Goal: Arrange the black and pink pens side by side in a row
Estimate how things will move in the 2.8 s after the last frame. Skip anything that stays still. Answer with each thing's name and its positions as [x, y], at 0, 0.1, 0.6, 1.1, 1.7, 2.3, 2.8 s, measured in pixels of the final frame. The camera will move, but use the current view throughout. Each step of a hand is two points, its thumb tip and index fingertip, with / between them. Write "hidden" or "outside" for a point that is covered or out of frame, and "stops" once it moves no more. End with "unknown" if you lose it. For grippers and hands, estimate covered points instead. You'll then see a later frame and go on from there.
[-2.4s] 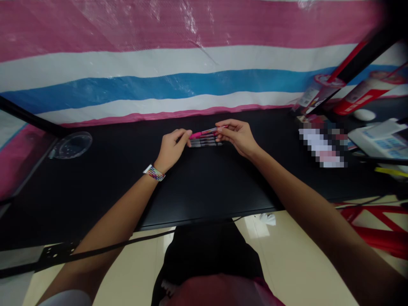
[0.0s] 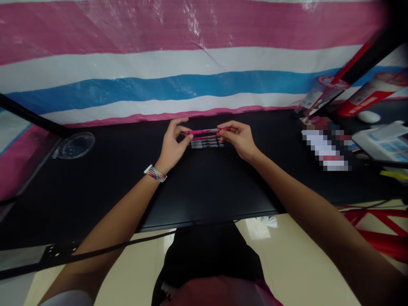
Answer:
left hand: [196, 134]/[189, 121] [196, 134]/[188, 120] [195, 134]/[195, 131] [193, 133]/[192, 130] stops
right hand: [217, 132]/[218, 128] [217, 132]/[218, 128] [218, 131]/[218, 128] [227, 122]/[211, 123] [229, 118]/[212, 120] [230, 117]/[213, 120] [227, 117]/[214, 121]

